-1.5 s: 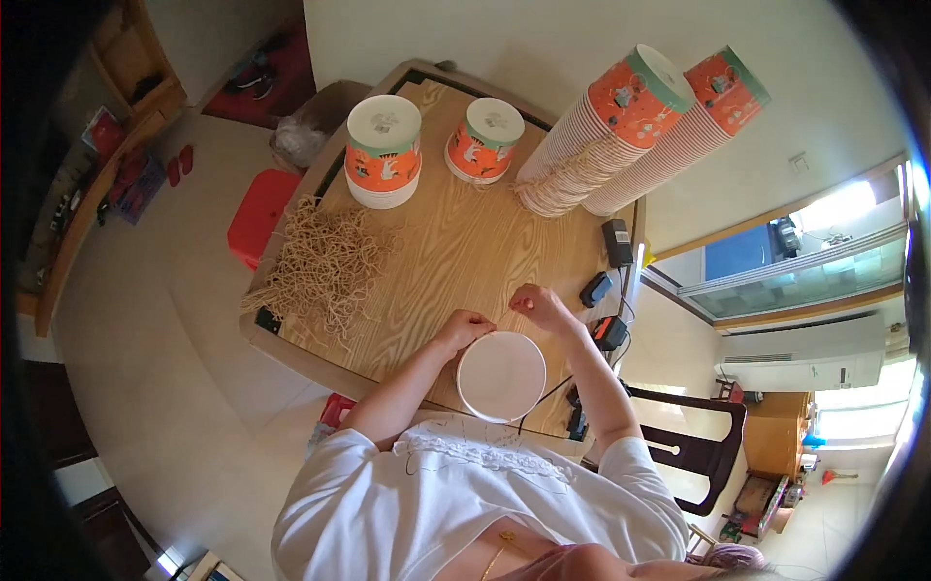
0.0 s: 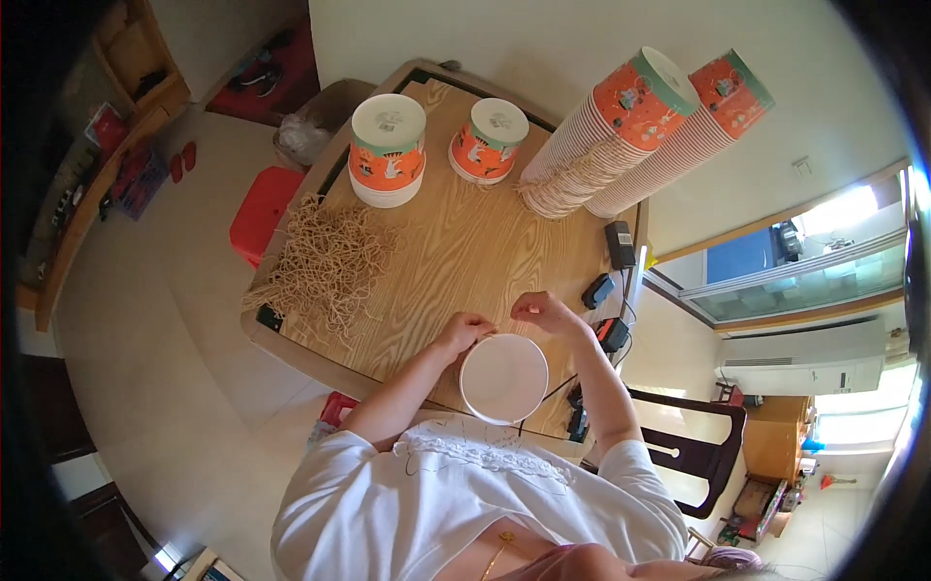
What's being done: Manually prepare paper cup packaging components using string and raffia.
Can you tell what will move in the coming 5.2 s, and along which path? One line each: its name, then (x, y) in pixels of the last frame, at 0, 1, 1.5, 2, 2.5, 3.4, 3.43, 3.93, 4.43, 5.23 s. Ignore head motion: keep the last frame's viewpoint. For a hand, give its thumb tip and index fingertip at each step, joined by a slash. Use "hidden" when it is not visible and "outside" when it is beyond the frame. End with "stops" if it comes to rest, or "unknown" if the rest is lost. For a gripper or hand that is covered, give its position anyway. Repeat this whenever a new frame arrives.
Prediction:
right hand: (516, 319)/(515, 315) (508, 321)/(506, 314) (507, 315)/(505, 314) (515, 302)/(513, 306) (502, 316)/(500, 315) (501, 337)/(501, 336) (501, 337)/(501, 336) (509, 334)/(511, 332) stops

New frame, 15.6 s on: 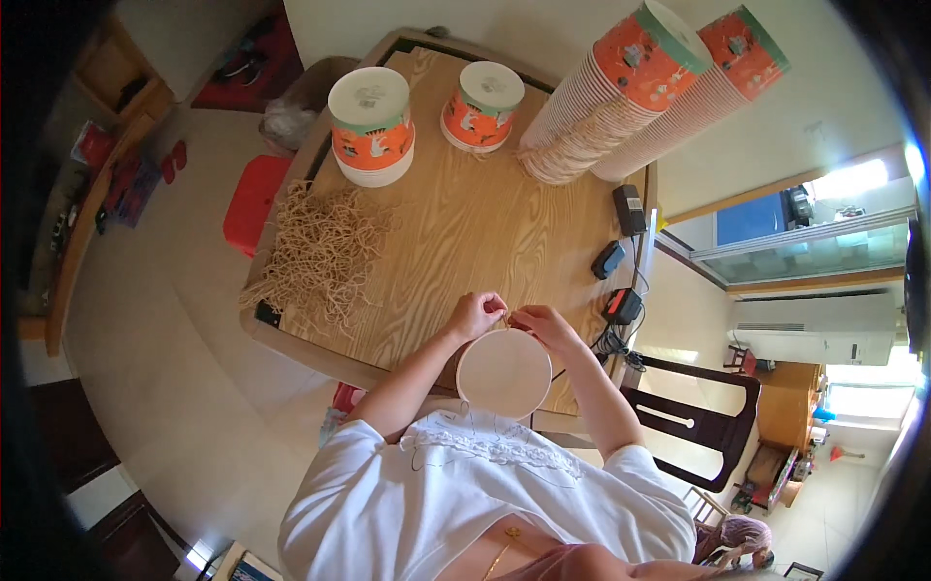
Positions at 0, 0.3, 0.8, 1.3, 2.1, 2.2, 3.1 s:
orange and green paper cup with white interior: (503, 373) (505, 372) (507, 373) (507, 371) (509, 367) (512, 370) (503, 340)
tan twisted paper string: (508, 315) (506, 314) (507, 317) (508, 314) (507, 313) (508, 318) (555, 327)
left hand: (504, 312)/(504, 309) (502, 309)/(501, 307) (500, 311)/(500, 308) (502, 309)/(500, 307) (495, 308)/(494, 298) (494, 310)/(491, 293) (459, 326)/(464, 304)
right hand: (514, 315)/(510, 322) (507, 316)/(506, 324) (511, 320)/(510, 328) (510, 318)/(509, 324) (520, 312)/(522, 316) (527, 326)/(526, 327) (560, 331)/(561, 325)

